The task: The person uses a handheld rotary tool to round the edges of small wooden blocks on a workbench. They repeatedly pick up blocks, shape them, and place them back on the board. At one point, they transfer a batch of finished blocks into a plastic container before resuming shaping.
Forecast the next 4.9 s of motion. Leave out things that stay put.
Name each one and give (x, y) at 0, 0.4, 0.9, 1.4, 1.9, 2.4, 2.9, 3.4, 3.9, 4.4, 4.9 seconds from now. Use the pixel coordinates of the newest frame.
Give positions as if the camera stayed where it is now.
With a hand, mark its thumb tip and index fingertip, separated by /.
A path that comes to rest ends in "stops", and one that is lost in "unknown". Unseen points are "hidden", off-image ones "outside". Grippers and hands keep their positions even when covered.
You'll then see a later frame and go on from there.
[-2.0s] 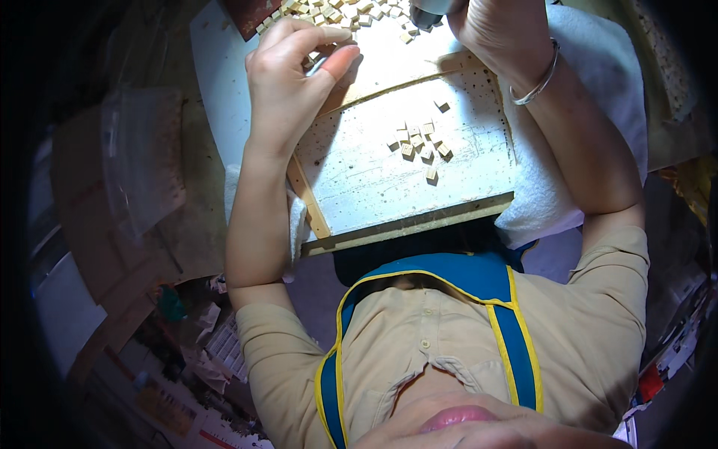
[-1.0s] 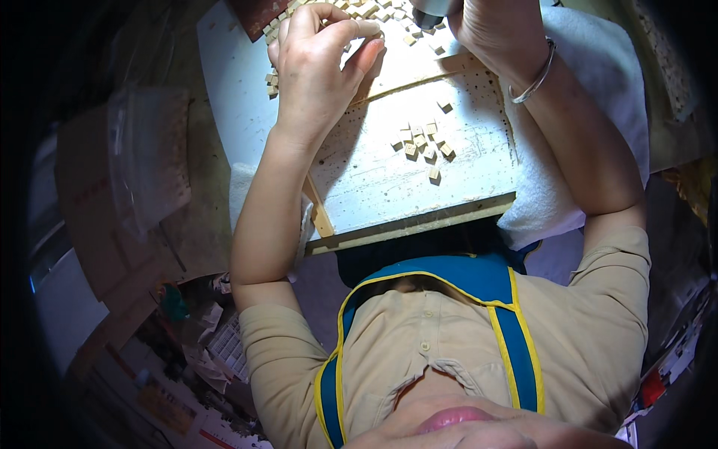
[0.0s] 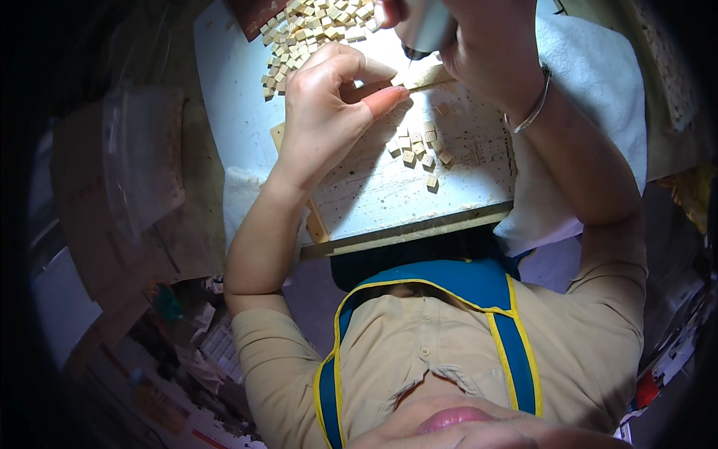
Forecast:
handheld rotary tool: (427, 28) (406, 45) (401, 49) (396, 63) (393, 67) (433, 27) outside (443, 8) (414, 47) (401, 56) (399, 61)
left hand: (398, 94)/(391, 78) (400, 93)/(394, 81) (402, 92)/(393, 81) (406, 92)/(391, 79) (402, 91)/(391, 76) (406, 84)/(418, 58) (390, 67)/(399, 56) (383, 97)/(386, 81) (402, 94)/(393, 80) stops
right hand: outside (355, 0)/outside (343, 8)/outside (349, 31)/outside (347, 12)/outside unknown

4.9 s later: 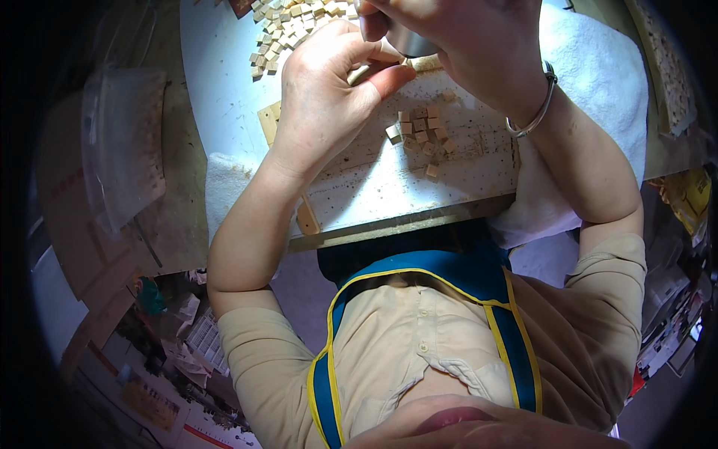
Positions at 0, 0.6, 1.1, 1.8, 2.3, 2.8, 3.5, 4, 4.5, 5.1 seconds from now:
handheld rotary tool: (414, 38) outside outside (451, 1) (445, 8) (422, 28) (410, 40) (420, 30) outside outside
small wooden block: (406, 62) (421, 77) (437, 99) stops
small wooden block: hidden hidden (346, 22) (419, 61) (403, 66) (403, 63) (404, 63) (405, 62) (421, 102) (421, 102)
small wooden block: hidden hidden hidden hidden hidden hidden hidden hidden (319, 52) (339, 55)
left hand: (408, 79)/(396, 63) (410, 93)/(409, 70) (352, 41)/(341, 27) (414, 77)/(405, 55) (402, 86)/(391, 65) (403, 76)/(394, 63) (407, 76)/(394, 62) (408, 78)/(396, 64) (293, 43)/(286, 29) (341, 71)/(336, 49)

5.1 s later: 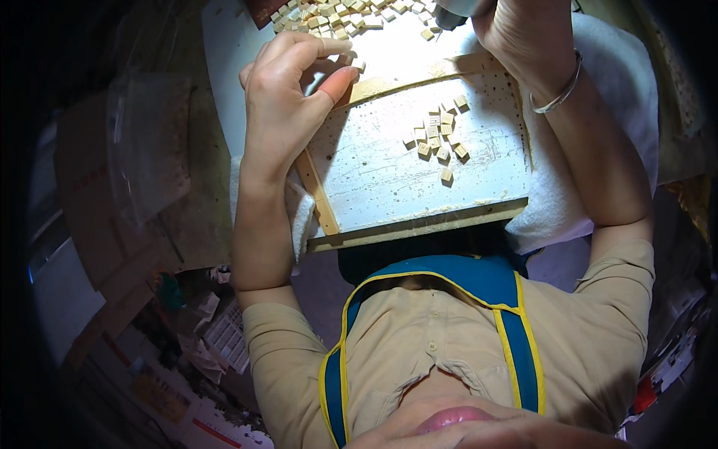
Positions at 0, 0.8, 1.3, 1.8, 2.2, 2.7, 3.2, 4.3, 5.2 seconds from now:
handheld rotary tool: (457, 10) (460, 15) (457, 16) (451, 19) (426, 36) (416, 44) (414, 54) (467, 6) (461, 10)
small wooden block: (358, 65) (366, 60) (395, 64) (409, 69) (416, 69) (417, 68) (417, 69) (428, 90) (430, 97)
left hand: (360, 79)/(354, 59) (350, 71)/(368, 58) (394, 75)/(403, 53) (403, 84)/(401, 54) (417, 83)/(413, 66) (416, 85)/(406, 71) (421, 87)/(405, 75) (418, 103)/(415, 77) (413, 86)/(411, 75)

